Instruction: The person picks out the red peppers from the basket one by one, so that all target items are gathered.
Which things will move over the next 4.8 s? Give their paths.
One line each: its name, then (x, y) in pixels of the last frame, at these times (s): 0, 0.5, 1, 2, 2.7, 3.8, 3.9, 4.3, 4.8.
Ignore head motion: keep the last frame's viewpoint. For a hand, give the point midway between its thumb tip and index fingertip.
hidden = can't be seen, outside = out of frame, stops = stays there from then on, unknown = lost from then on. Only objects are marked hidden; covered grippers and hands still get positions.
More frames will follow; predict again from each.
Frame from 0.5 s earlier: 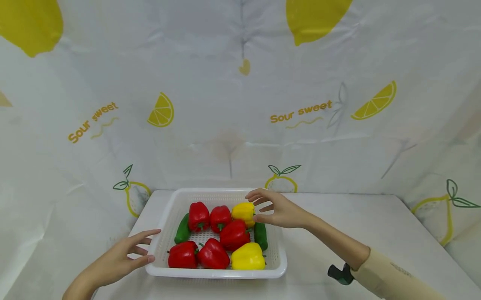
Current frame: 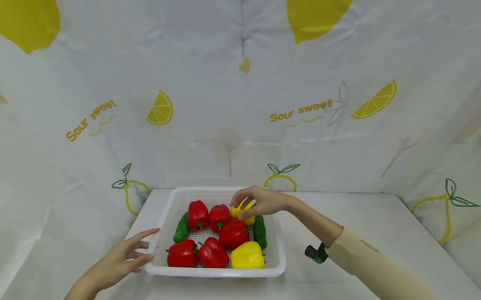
red bell pepper: (234, 234) (234, 234) (234, 234) (234, 233) (234, 233) (239, 219) (241, 216) (251, 202) (268, 193)
right hand: (241, 214) (236, 225) (238, 229) (237, 232) (238, 234) (243, 216) (245, 212) (259, 197) (275, 191)

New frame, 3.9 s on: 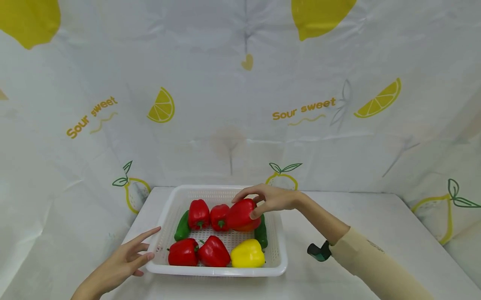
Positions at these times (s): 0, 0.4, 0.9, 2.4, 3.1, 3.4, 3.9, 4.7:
red bell pepper: (243, 215) (253, 202) (271, 192) (301, 189) (313, 189) (319, 191) (320, 198) (321, 204)
right hand: (247, 211) (261, 196) (277, 190) (309, 181) (313, 189) (320, 191) (323, 198) (323, 203)

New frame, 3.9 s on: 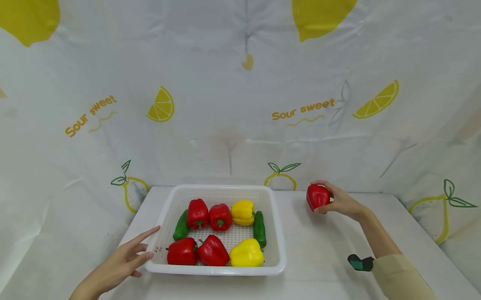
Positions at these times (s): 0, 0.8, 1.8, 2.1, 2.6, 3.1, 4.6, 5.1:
right hand: (321, 198) (321, 203) (325, 188) (314, 183) (291, 181) (268, 181) (223, 210) (222, 219)

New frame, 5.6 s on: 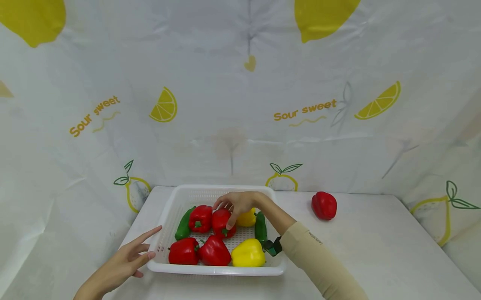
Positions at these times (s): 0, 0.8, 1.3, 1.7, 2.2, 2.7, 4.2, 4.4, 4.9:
red bell pepper: (223, 223) (226, 204) (239, 192) (246, 187) (257, 184) (261, 185) (273, 186) (275, 185) (283, 179)
right hand: (225, 221) (228, 201) (242, 189) (248, 182) (258, 180) (266, 184) (278, 184) (281, 185) (292, 177)

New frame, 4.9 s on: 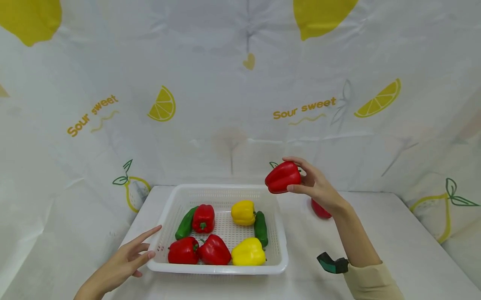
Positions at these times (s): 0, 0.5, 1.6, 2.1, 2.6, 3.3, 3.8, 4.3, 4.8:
red bell pepper: (283, 178) (290, 177) (314, 178) (334, 184) (349, 194) (349, 204) stops
right hand: (292, 175) (301, 173) (317, 177) (336, 184) (350, 193) (350, 203) stops

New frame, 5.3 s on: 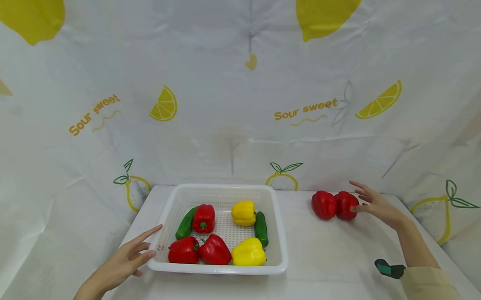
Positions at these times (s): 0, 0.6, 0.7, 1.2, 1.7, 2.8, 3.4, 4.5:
right hand: (357, 195) (340, 183) (334, 181) (308, 177) (284, 180) (237, 189) (222, 195) (211, 214)

